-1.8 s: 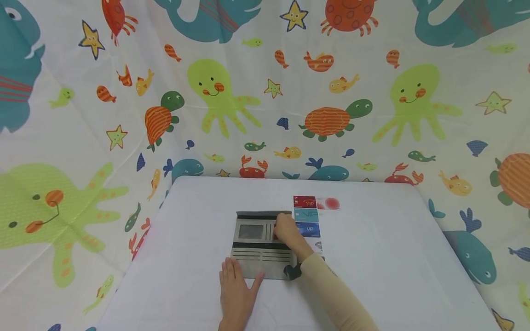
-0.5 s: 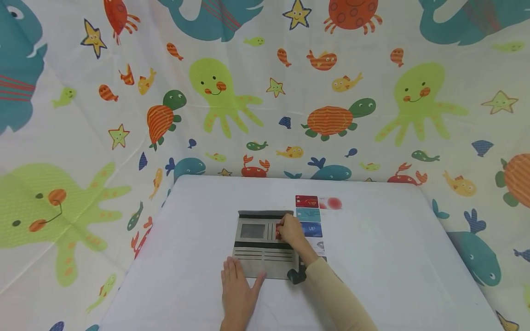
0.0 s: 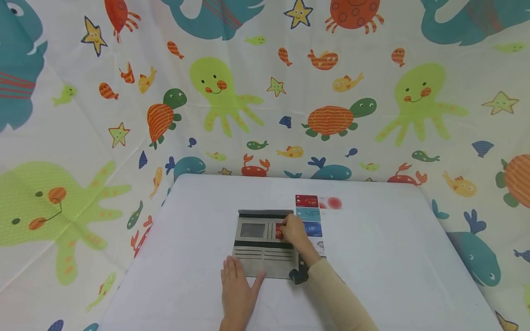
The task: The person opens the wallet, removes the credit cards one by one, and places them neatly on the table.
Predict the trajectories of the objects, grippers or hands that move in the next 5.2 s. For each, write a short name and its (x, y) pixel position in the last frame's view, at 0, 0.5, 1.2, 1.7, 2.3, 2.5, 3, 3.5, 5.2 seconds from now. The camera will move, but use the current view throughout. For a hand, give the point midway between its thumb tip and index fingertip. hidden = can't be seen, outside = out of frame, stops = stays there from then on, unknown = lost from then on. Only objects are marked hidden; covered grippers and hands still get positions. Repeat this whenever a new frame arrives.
red VIP card: (280, 231) (282, 231) (283, 230) (285, 231) (288, 230) (289, 230) (294, 227) (310, 218) (334, 216)
right hand: (277, 227) (281, 227) (280, 229) (285, 229) (292, 231) (295, 230) (300, 227) (316, 219) (341, 219)

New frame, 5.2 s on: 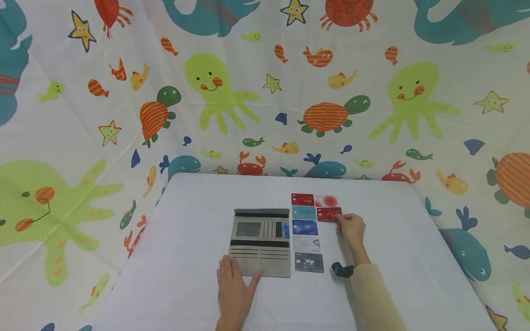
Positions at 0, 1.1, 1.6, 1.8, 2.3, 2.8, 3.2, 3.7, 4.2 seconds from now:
right hand: (336, 217) (336, 218) (336, 219) (336, 219) (336, 216) (335, 216) (332, 215) (325, 214) (316, 216)

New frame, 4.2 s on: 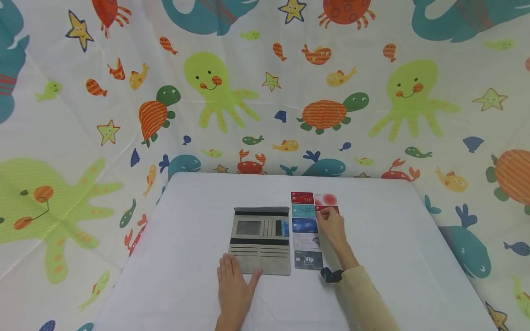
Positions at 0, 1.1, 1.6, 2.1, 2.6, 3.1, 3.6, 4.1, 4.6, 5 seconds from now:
right hand: (316, 214) (293, 218) (287, 221) (280, 224) (274, 226) (273, 227) (273, 227) (275, 226) stops

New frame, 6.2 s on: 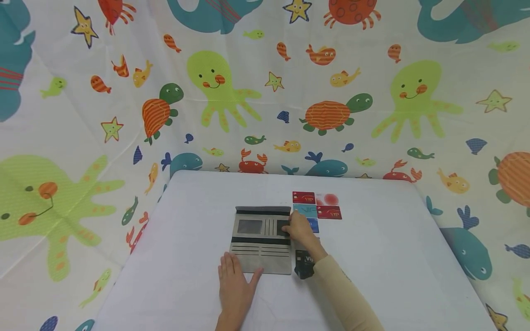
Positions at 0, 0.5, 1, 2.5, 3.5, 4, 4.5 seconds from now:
plain black card: (284, 228) (286, 228) (288, 228) (295, 224) (312, 219) (324, 221) (333, 223)
right hand: (282, 226) (286, 226) (292, 228) (301, 226) (320, 220) (333, 223) (341, 226)

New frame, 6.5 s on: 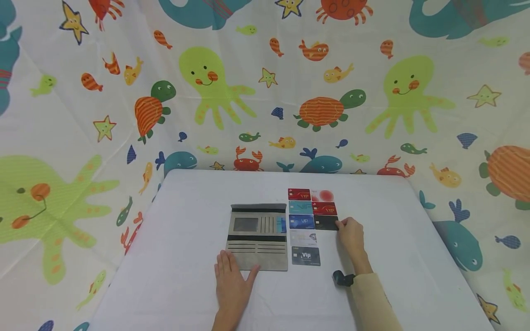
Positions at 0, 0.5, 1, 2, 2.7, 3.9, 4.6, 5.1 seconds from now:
right hand: (336, 226) (335, 224) (330, 217) (310, 216) (295, 216) (277, 223) stops

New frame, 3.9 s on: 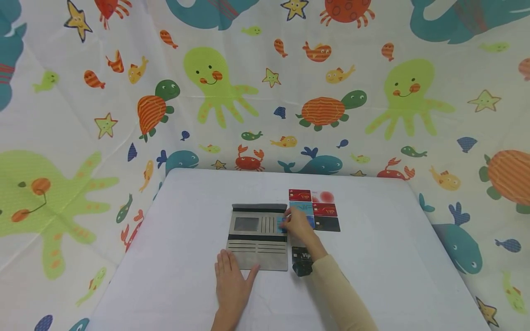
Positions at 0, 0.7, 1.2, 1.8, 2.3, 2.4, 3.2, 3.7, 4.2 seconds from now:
right hand: (278, 222) (274, 221) (274, 223) (275, 222) (276, 225) (278, 225) (280, 221) (283, 223) (290, 224)

